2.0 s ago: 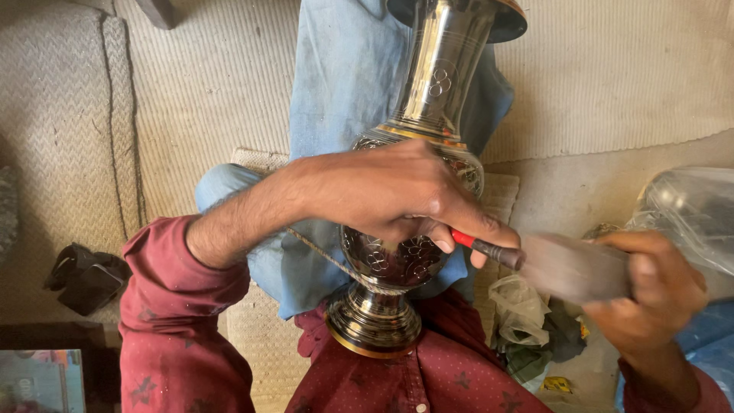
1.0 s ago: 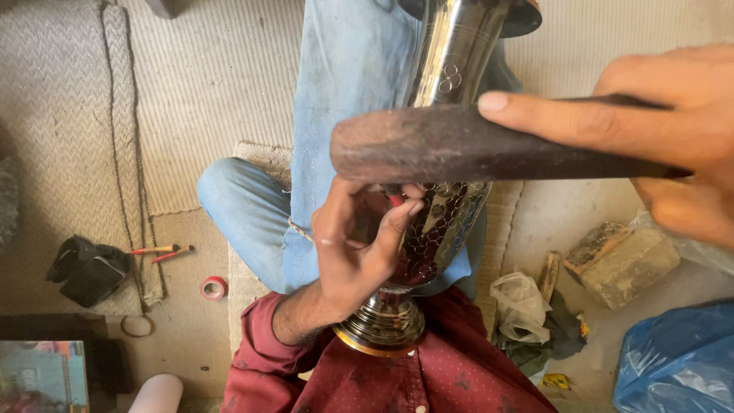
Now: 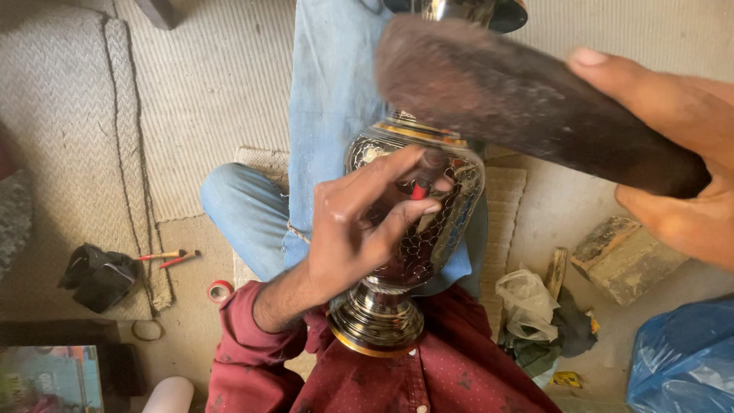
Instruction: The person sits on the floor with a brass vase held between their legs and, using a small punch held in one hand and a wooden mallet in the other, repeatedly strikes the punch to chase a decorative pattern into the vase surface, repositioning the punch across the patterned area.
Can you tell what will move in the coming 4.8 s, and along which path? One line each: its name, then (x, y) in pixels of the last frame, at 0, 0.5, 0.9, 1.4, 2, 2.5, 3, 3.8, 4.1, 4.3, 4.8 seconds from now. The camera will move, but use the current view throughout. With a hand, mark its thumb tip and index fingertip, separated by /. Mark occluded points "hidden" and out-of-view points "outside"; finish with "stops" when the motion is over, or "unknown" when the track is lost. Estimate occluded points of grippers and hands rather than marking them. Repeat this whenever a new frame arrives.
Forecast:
small metal punch with red band: (427, 173) (465, 190) (486, 227) (451, 179) (360, 188) (409, 172) (453, 185) (463, 209) (447, 176) (408, 158) (451, 180)
dark wooden mallet: (539, 106) (566, 182) (592, 239) (586, 125) (469, 95) (511, 119) (565, 145) (544, 208) (580, 138) (527, 133) (544, 161)
left hand: (429, 202)/(424, 147) (442, 209)/(482, 163) (446, 237)/(513, 207) (428, 200)/(457, 148) (398, 197)/(346, 175) (413, 197)/(401, 158) (438, 212)/(467, 162) (414, 215)/(496, 182) (425, 204)/(454, 152) (415, 188)/(416, 133) (434, 202)/(462, 154)
right hand: (636, 177)/(564, 92) (598, 229)/(623, 165) (614, 257)/(620, 250) (613, 206)/(633, 115) (614, 122)/(518, 63) (647, 165)/(547, 107) (598, 215)/(591, 130) (591, 234)/(614, 205) (589, 210)/(603, 147) (588, 191)/(583, 117) (587, 210)/(612, 126)

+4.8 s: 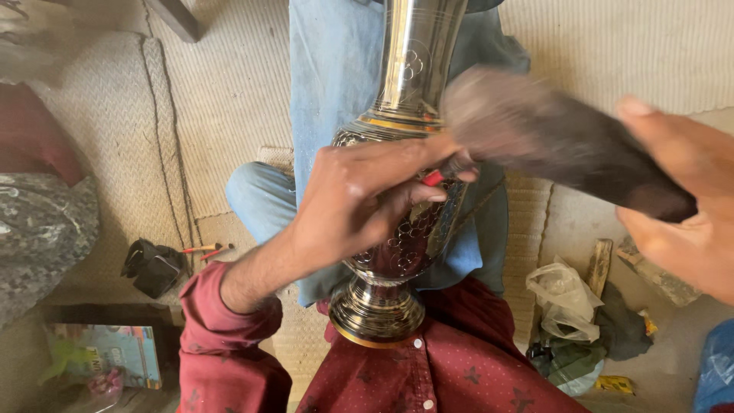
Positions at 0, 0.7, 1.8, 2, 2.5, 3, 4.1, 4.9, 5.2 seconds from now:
small metal punch with red band: (447, 170) (456, 178) (487, 206) (486, 202) (468, 162) (457, 160) hidden (477, 168) (495, 197)
dark wooden mallet: (568, 143) (568, 174) (638, 293) (613, 212) (668, 182) (648, 114) (504, 135) (573, 152) (638, 187)
left hand: (434, 193)/(455, 142) (447, 198)/(477, 157) (448, 220)/(520, 192) (453, 217)/(528, 188) (449, 187)/(486, 129) (436, 184)/(460, 126) (409, 179)/(389, 143) (452, 193)/(497, 142) (459, 210)/(532, 178)
right hand: (621, 197)/(646, 99) (604, 216)/(628, 181) (590, 266)/(710, 271) (563, 242)/(628, 228) (604, 206)/(627, 198) (607, 179)/(617, 161) (606, 155)/(619, 124) (598, 207)/(621, 165) (561, 241)/(606, 199)

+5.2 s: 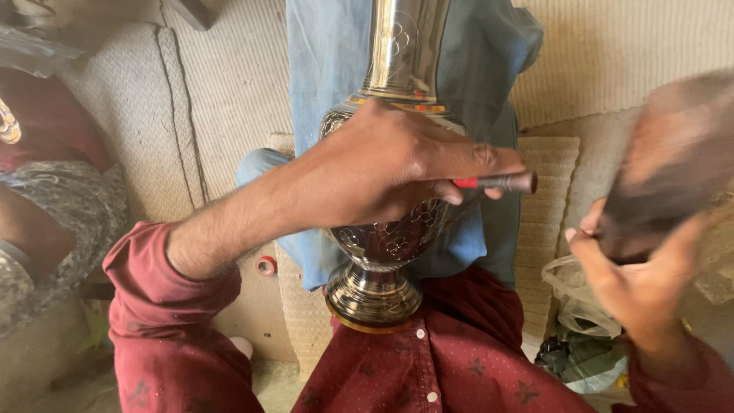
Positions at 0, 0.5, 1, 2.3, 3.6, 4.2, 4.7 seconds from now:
small metal punch with red band: (494, 181) (499, 192) (494, 220) (501, 184) (512, 195) (494, 218) (500, 211)
dark wooden mallet: (665, 172) (594, 215) (656, 291) (605, 210) (591, 212) (617, 285) (577, 251)
left hand: (458, 195)/(532, 160) (462, 210)/(542, 181) (456, 227)/(537, 221) (458, 200)/(536, 169) (470, 212)/(558, 187) (454, 224)/(536, 224) (457, 222)/(543, 217)
right hand: (578, 230)/(628, 185) (539, 246)/(608, 215) (554, 246)/(597, 248) (557, 233)/(626, 219) (538, 238)/(608, 221) (536, 254)/(633, 269) (529, 249)/(610, 255)

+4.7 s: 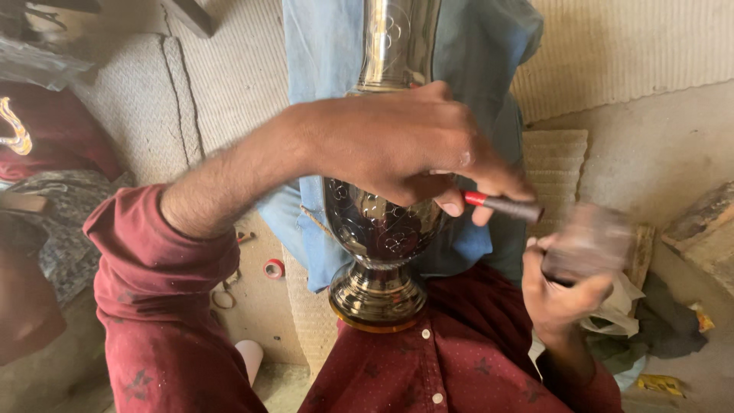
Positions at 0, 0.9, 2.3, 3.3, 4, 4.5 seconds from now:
small metal punch with red band: (502, 205) (486, 168) (261, 296) (410, 136) (412, 151) (482, 158)
dark wooden mallet: (588, 247) (600, 225) (626, 229) (688, 105) (549, 115) (648, 121)
engraved brass vase: (387, 168) (387, 168) (407, 148) (389, 167) stops
left hand: (459, 218)/(546, 209) (451, 192)/(516, 149) (312, 287)/(276, 281) (422, 158)/(397, 113) (417, 160)/(402, 108) (450, 182)/(496, 135)
right hand: (538, 246)/(622, 250) (521, 241)/(587, 228) (515, 201)/(616, 196) (564, 212)/(609, 190) (636, 184)/(624, 105) (613, 208)/(667, 147)

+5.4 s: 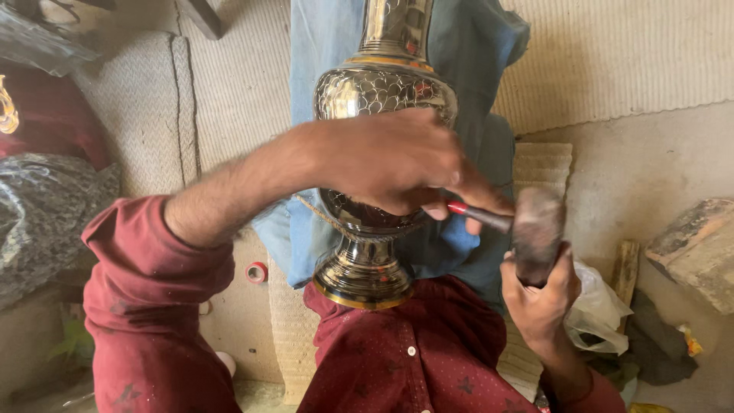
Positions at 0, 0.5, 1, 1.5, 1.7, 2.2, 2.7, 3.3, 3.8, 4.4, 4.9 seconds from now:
small metal punch with red band: (479, 215) (473, 139) (471, 141) (419, 131) (392, 145) (412, 134) (479, 166) (478, 211) (470, 144) (462, 147) (405, 132)
dark wooden mallet: (537, 235) (657, 179) (662, 124) (541, 97) (540, 100) (701, 64) (582, 173) (569, 239) (569, 223) (597, 151) (630, 99)
left hand: (438, 218)/(508, 218) (439, 170)/(488, 103) (434, 160)/(493, 109) (412, 150)/(410, 99) (403, 148)/(376, 100) (416, 158)/(403, 113) (444, 192)/(500, 143) (443, 226)/(520, 204) (450, 169)/(500, 126) (430, 173)/(473, 119) (400, 165)/(393, 109)
right hand: (508, 256)/(548, 245) (583, 227)/(686, 202) (579, 192)/(625, 155) (623, 155)/(635, 47) (642, 139)/(609, 55) (655, 165)/(659, 82) (586, 233)/(631, 180) (516, 255)/(579, 238) (525, 251)/(593, 222) (582, 209)/(622, 163) (639, 173)/(636, 69)

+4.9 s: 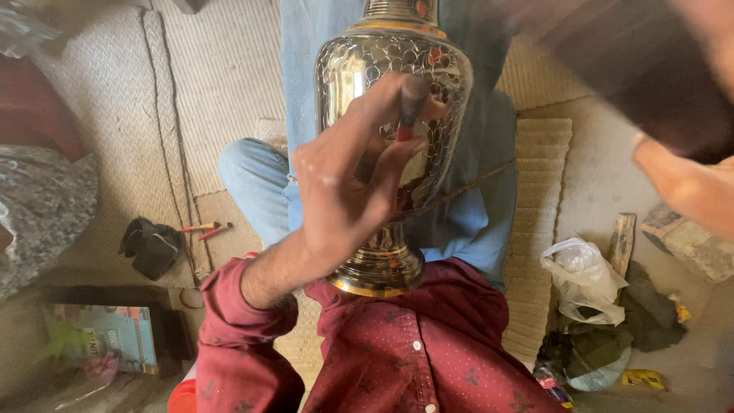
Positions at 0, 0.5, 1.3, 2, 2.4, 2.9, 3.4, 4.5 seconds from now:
small metal punch with red band: (411, 108) (432, 118) (493, 172) (488, 222) (485, 124) (484, 145) (472, 129) (399, 125)
dark wooden mallet: (637, 69) (610, 67) (652, 198) (564, 255) (593, 229) (650, 165) (606, 116) (561, 63)
left hand: (404, 144)/(399, 83) (426, 144)/(424, 88) (446, 187)/(518, 149) (445, 223)/(524, 224) (458, 160)/(512, 94) (450, 176)/(507, 113) (444, 158)/(480, 99) (404, 151)/(384, 102)
right hand: (643, 146)/(645, 36) (642, 154)/(658, 72) (559, 228)/(608, 209) (535, 244)/(567, 245) (547, 231)/(625, 223) (595, 212)/(707, 177) (621, 182)/(646, 169) (647, 155)/(667, 60)

